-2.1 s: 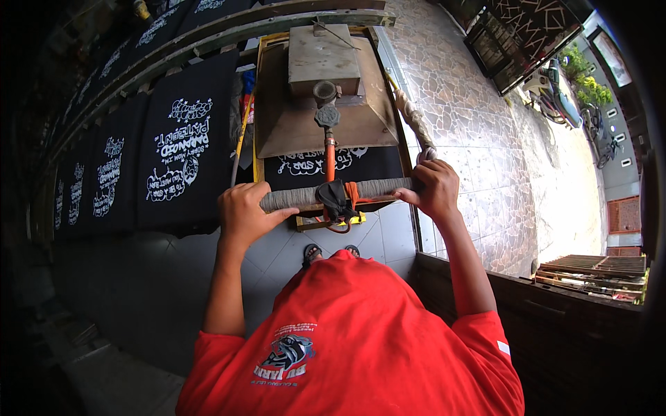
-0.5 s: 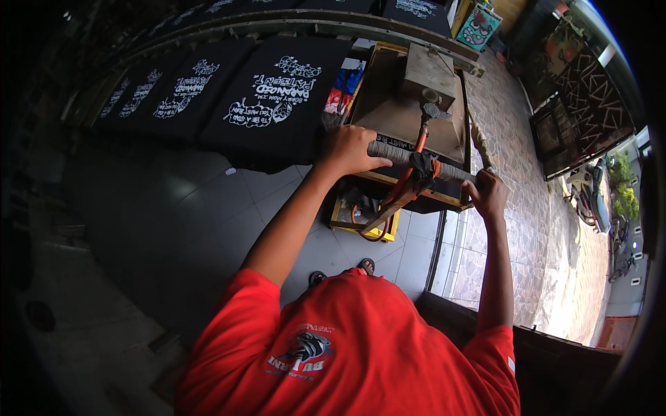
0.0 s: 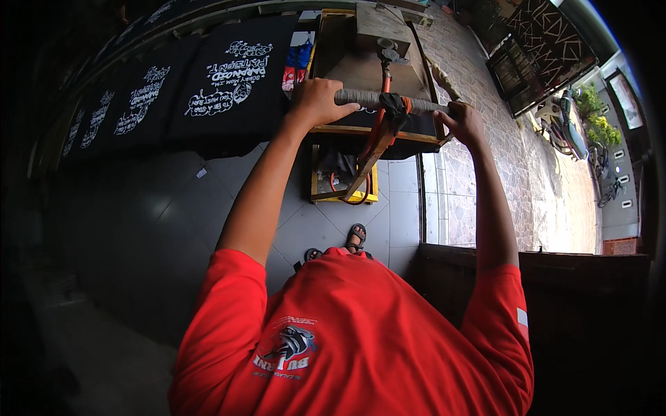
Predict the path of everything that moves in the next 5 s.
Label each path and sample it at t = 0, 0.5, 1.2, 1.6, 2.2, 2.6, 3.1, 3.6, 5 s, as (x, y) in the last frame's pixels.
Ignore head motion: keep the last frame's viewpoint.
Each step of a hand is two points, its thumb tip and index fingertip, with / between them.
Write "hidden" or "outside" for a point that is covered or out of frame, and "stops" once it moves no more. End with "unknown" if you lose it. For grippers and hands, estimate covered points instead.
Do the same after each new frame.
yellow-framed gas flash dryer cart with metal hood: (377, 73) (371, 75) (370, 74) (370, 73) (369, 74) (368, 73) (373, 84) (368, 106) (387, 105)
left hand: (356, 108)/(335, 97) (343, 105)/(326, 97) (343, 103)/(326, 95) (342, 104)/(325, 95) (342, 105)/(324, 96) (341, 106)/(324, 98) (345, 127)/(330, 111) (332, 165)/(315, 149) (221, 317)/(217, 318)
right hand: (432, 113)/(452, 120) (425, 115)/(444, 120) (425, 113)/(443, 118) (424, 113)/(442, 118) (424, 114)/(443, 120) (423, 115)/(443, 121) (430, 134)/(450, 136) (428, 170)/(454, 168) (239, 255)/(254, 215)

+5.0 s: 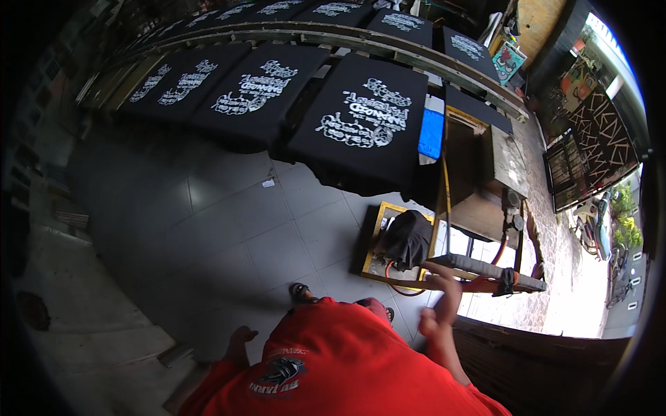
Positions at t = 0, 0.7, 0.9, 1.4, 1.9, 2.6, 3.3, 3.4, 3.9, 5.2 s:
left hand: (258, 330)/(252, 329) (241, 315)/(244, 314) (224, 288)/(226, 288) (225, 224)/(227, 229) (208, 213)/(209, 219) (205, 228)/(208, 230) (210, 229)/(214, 235) (209, 229)/(213, 235) (207, 230)/(210, 235) (253, 105)/(248, 89)
right hand: (411, 306)/(423, 274) (357, 128)/(377, 116) (365, 133)/(384, 121) (365, 143)/(384, 127) (352, 140)/(373, 125) (262, 101)/(277, 83) (248, 108)/(259, 89) (248, 108)/(259, 89) (269, 107)/(284, 89) (280, 129)/(299, 116)

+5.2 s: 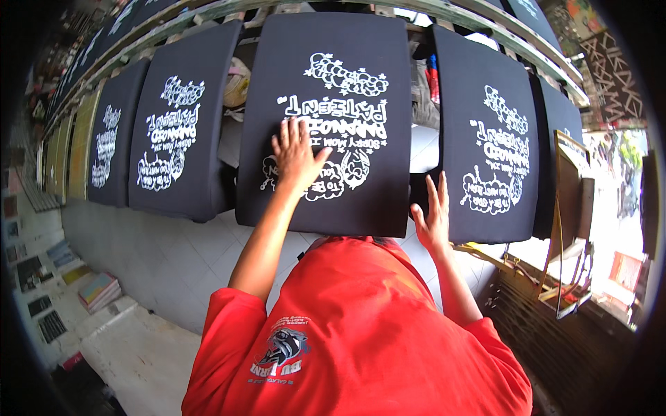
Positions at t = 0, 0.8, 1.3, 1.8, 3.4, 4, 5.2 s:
yellow-framed gas flash dryer cart with metal hood: (567, 213) (567, 213) (567, 213) (565, 220) (553, 220) (521, 270) (463, 333)
left hand: (329, 150)/(303, 121) (508, 317)/(521, 291) (553, 318)/(566, 302) (561, 292)/(569, 283) (556, 304)/(552, 302) (544, 342)/(539, 341) (509, 365)/(502, 371)
right hand: (411, 204)/(429, 178) (574, 321)/(584, 319) (575, 294)/(588, 285) (578, 274)/(587, 269) (579, 269)/(587, 259) (571, 301)/(578, 280) (543, 324)/(544, 317)

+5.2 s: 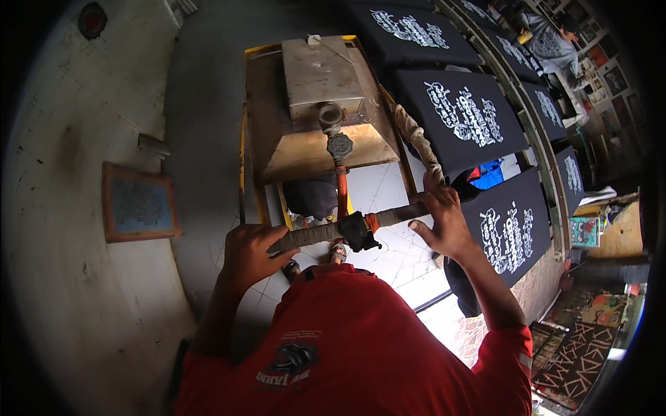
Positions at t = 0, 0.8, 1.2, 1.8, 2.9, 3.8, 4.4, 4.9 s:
yellow-framed gas flash dryer cart with metal hood: (325, 144) (304, 162) (292, 161) (246, 116) (236, 91) (228, 96) (233, 98) (229, 93)
left hand: (294, 252)/(283, 232) (304, 277)/(294, 260) (304, 273)/(291, 260) (275, 192)/(261, 185) (256, 160)/(244, 150) (244, 160)/(229, 152) (252, 157)/(237, 149) (254, 171)/(223, 140)
right hand: (405, 226)/(419, 198) (346, 185)/(359, 159) (342, 178)/(329, 155) (281, 99)/(253, 89) (245, 82)/(270, 65) (238, 88)/(251, 74) (243, 83)/(255, 68) (241, 74)/(243, 47)

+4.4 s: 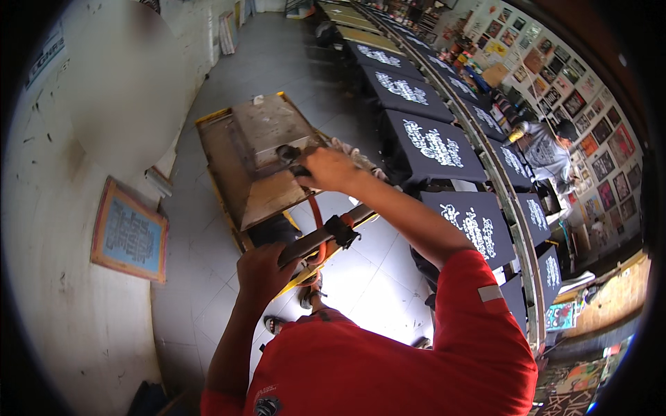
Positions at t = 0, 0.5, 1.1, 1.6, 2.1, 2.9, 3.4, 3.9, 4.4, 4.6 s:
yellow-framed gas flash dryer cart with metal hood: (273, 185) (275, 182) (279, 184) (279, 184) (279, 184) (278, 180) (271, 157) (238, 113) (211, 80) (202, 77)
left hand: (297, 262)/(284, 251) (302, 279)/(282, 245) (261, 374)/(250, 374) (262, 364)/(250, 362) (255, 348)/(241, 347) (306, 259)/(279, 267) (278, 218)/(249, 229) (231, 140)/(206, 146) (197, 89)/(183, 97) (192, 83)/(179, 90)
right hand: (298, 183)/(310, 170) (307, 180)/(312, 150) (396, 200)/(389, 175) (437, 180)/(443, 162) (430, 184)/(430, 168) (336, 243)/(339, 211) (353, 184)/(355, 164) (301, 120)/(304, 106) (253, 73)/(256, 62) (242, 65)/(244, 56)

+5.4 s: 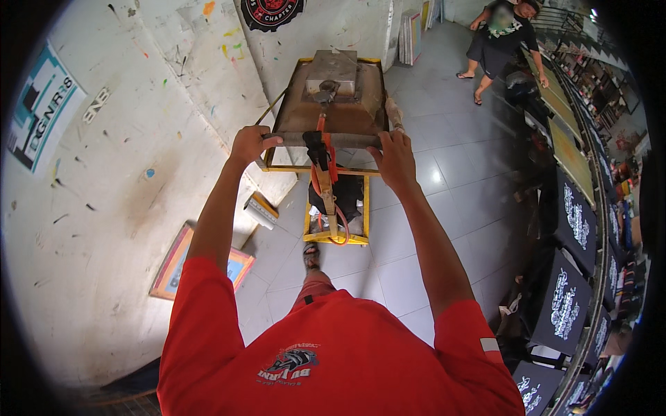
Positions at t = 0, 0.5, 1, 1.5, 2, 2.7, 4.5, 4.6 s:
yellow-framed gas flash dryer cart with metal hood: (329, 116) (326, 101) (325, 101) (320, 98) (320, 98) (320, 97) (326, 97) (326, 97)
left hand: (283, 140)/(265, 143) (286, 124)/(269, 122) (287, 127)/(273, 124) (288, 127)/(273, 124) (288, 127)/(271, 124) (288, 130)/(274, 124) (252, 130)/(245, 117) (245, 130)/(237, 118)
right hand: (371, 149)/(381, 135) (359, 122)/(370, 106) (318, 88)/(326, 78) (321, 88)/(327, 79) (322, 90)/(327, 79) (319, 88)/(327, 80) (428, 146)/(438, 138) (441, 162)/(450, 155)

